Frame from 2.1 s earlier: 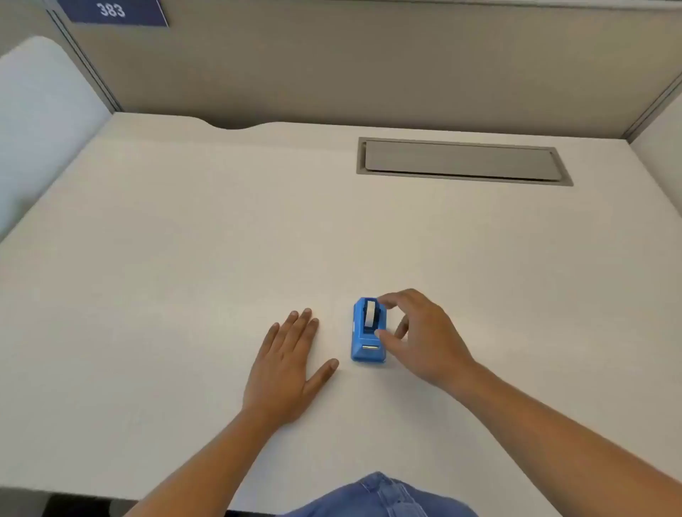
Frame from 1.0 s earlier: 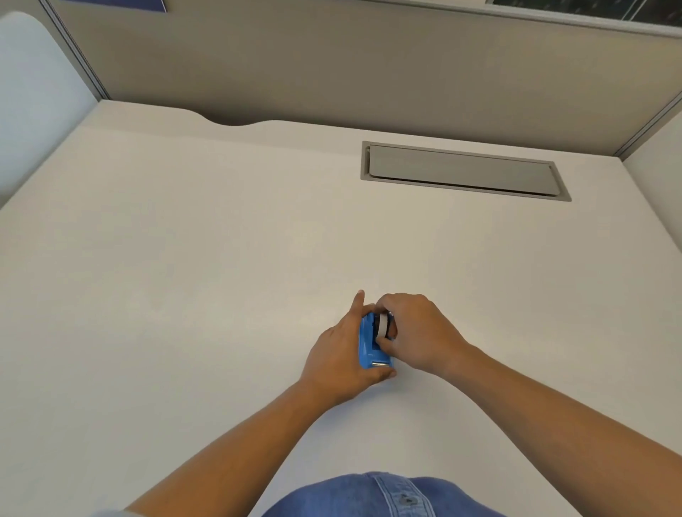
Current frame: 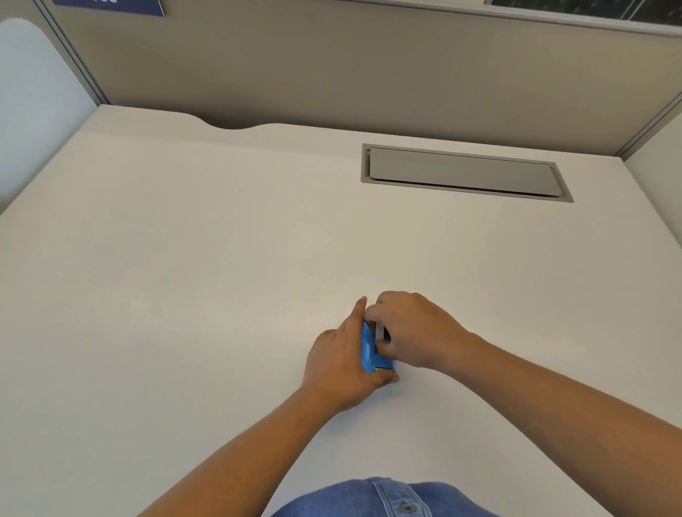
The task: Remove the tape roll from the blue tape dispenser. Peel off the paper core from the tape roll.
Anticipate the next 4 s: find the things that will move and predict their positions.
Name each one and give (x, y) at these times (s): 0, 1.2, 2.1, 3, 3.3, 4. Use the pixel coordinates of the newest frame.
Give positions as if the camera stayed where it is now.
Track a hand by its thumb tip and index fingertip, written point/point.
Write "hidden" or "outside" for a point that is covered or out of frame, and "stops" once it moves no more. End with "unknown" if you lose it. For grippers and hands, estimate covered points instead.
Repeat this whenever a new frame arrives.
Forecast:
white tape core ring: (379, 332) (400, 345) (408, 347) (422, 355) (423, 341) (413, 336)
black plastic spindle: (386, 335) (401, 348) (396, 348) (400, 351) (396, 342) (400, 344)
left hand: (402, 373)/(366, 297) (405, 355)/(389, 341) (413, 359)/(395, 334) (407, 358)/(398, 346) (404, 352)/(392, 333) (415, 353)/(409, 306)
right hand: (381, 336)/(373, 332) (394, 379)/(395, 319) (411, 361)/(409, 339) (410, 377)/(412, 338) (412, 364)/(414, 327) (406, 356)/(408, 314)

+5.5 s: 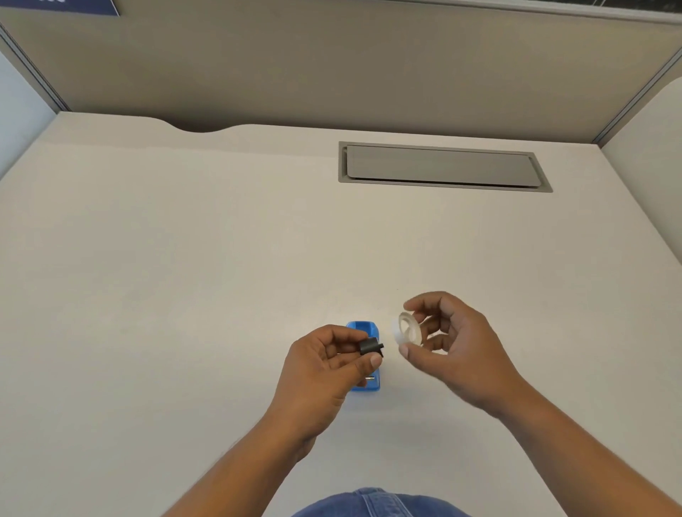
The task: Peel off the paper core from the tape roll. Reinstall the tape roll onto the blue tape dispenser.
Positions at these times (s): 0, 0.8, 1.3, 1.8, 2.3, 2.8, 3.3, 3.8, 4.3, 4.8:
white tape core ring: (408, 329) (395, 308) stops
black plastic spindle: (370, 346) (359, 345) (362, 353) (360, 363) (371, 379) (372, 376) (370, 373) (376, 370) (377, 347) (376, 340)
clear tape roll: hidden hidden (420, 341) (400, 363) (387, 381) (384, 381) (379, 375) (367, 369) (368, 348) (368, 341)
left hand: (378, 359)/(369, 340) (366, 357)/(358, 339) (370, 366)/(362, 346) (365, 379)/(361, 350) (373, 395)/(368, 366) (372, 384)/(372, 358) (361, 368)/(368, 368) (356, 362)/(362, 380) (362, 342)/(366, 354) (357, 351)/(349, 323)
right hand: (401, 349)/(406, 316) (386, 319)/(401, 291) (414, 354)/(410, 325) (395, 371)/(397, 343) (382, 401)/(380, 357) (380, 403)/(378, 353) (376, 399)/(375, 348) (380, 375)/(381, 345) (376, 357)/(377, 336) (379, 352)/(372, 332)

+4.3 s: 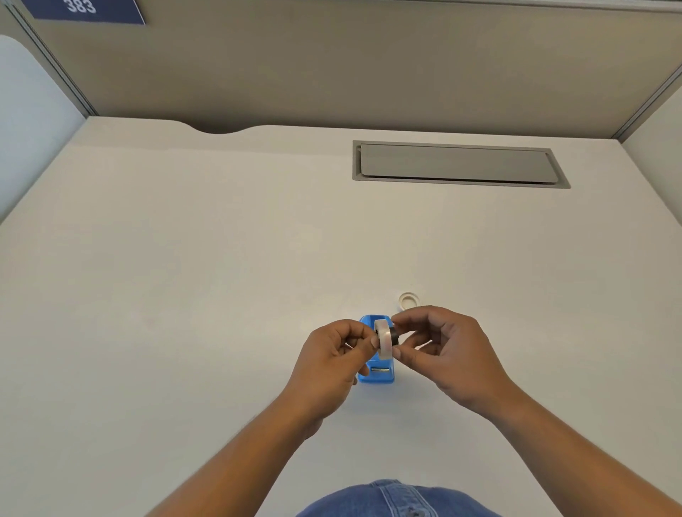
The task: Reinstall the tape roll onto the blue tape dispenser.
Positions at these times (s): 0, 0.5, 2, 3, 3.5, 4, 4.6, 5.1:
black plastic spindle: (392, 338) (391, 332) (385, 329) (383, 330) (381, 333) (381, 334) (375, 334) (374, 334)
left hand: (377, 333)/(381, 345) (372, 343)/(364, 316) (387, 337)/(381, 326) (384, 343)/(380, 312) (388, 375)/(368, 308) stops
right hand: (391, 348)/(392, 328) (394, 345)/(387, 324) (384, 337)/(380, 326) (385, 333)/(378, 325) (383, 335)/(380, 328) (378, 355)/(373, 308) (381, 348)/(372, 321) (379, 346)/(375, 319)

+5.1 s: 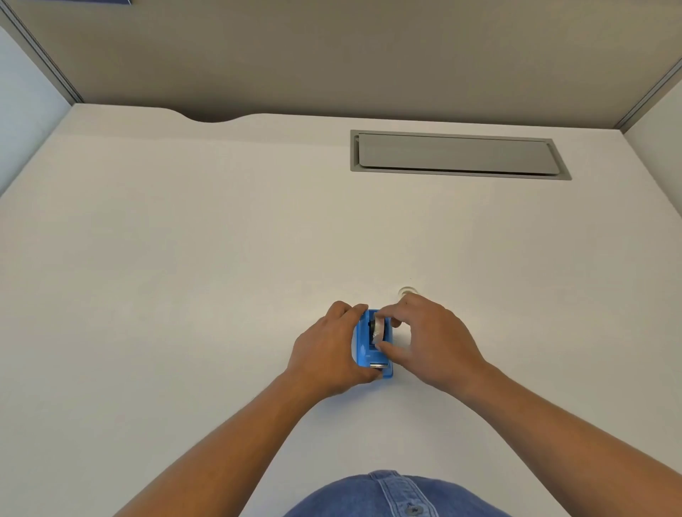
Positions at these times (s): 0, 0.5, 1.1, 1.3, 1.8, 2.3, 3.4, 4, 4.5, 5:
left hand: (387, 370)/(366, 304) (388, 370)/(369, 311) (395, 367)/(382, 319) (385, 349)/(377, 313) (382, 344)/(381, 318) (381, 343)/(377, 325) (381, 374)/(365, 302) stops
right hand: (379, 341)/(374, 314) (377, 336)/(372, 314) (378, 327)/(379, 333) (381, 336)/(372, 328) (381, 328)/(372, 316) (383, 327)/(382, 330) (385, 376)/(386, 374) (381, 386)/(385, 378) (377, 385)/(383, 373) (384, 387)/(386, 380)

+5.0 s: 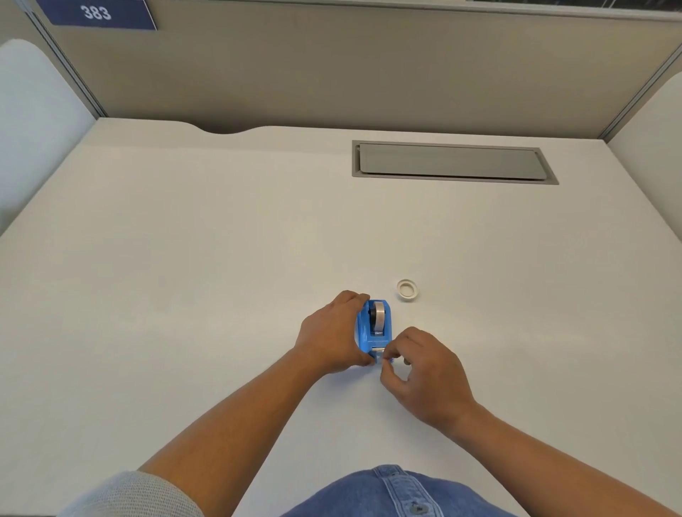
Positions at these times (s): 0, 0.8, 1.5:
right hand: (384, 367)/(386, 359) (380, 362)/(382, 356) (377, 349)/(391, 343)

